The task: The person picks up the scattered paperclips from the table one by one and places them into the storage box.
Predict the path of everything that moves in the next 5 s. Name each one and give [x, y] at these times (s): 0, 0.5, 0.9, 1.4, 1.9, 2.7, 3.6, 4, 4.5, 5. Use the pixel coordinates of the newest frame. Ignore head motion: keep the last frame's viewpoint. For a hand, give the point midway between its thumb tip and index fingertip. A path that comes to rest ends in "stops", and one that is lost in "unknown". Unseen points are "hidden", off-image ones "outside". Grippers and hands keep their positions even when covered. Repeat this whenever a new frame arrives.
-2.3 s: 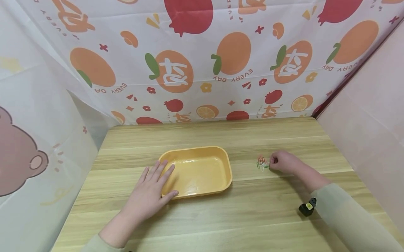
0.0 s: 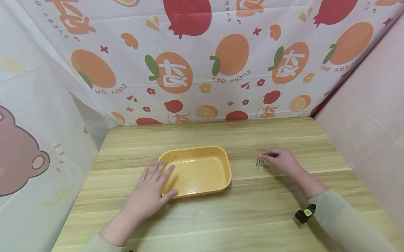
pale paperclip: [259, 155] [249, 154] [243, 152] [234, 152] [216, 155] [195, 164] [195, 175] stops
right hand: [251, 157] [241, 155] [233, 153] [224, 153] [206, 157] [185, 165] [185, 177] [184, 177] [183, 174] [184, 167]

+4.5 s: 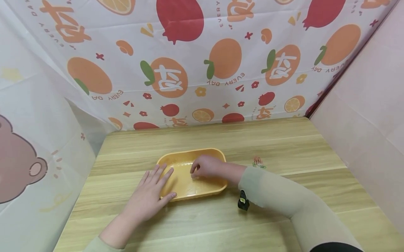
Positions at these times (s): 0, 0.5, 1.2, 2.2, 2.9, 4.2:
right hand: [181, 177] [181, 169] [195, 159] [239, 158] [251, 161] [248, 165]

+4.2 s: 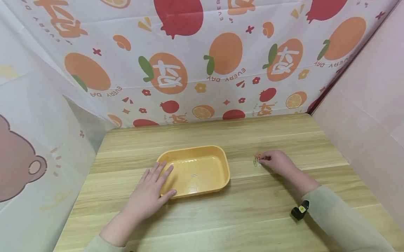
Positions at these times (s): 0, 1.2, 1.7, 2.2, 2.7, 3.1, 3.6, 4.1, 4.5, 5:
pale paperclip: [259, 161] [259, 161] [258, 160] [259, 158] [258, 156] [255, 154] [243, 151] [224, 150] [216, 151] [203, 159]
right hand: [249, 163] [250, 163] [249, 162] [249, 160] [250, 158] [246, 155] [233, 151] [214, 150] [206, 152] [192, 160]

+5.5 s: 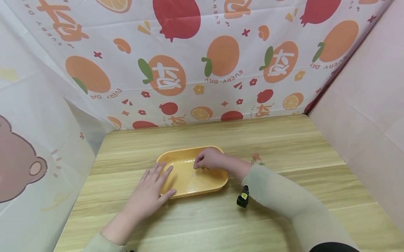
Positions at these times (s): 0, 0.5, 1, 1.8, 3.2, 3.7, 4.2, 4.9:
right hand: [184, 169] [186, 173] [186, 173] [184, 166] [227, 151] [247, 153] [250, 157] [252, 163]

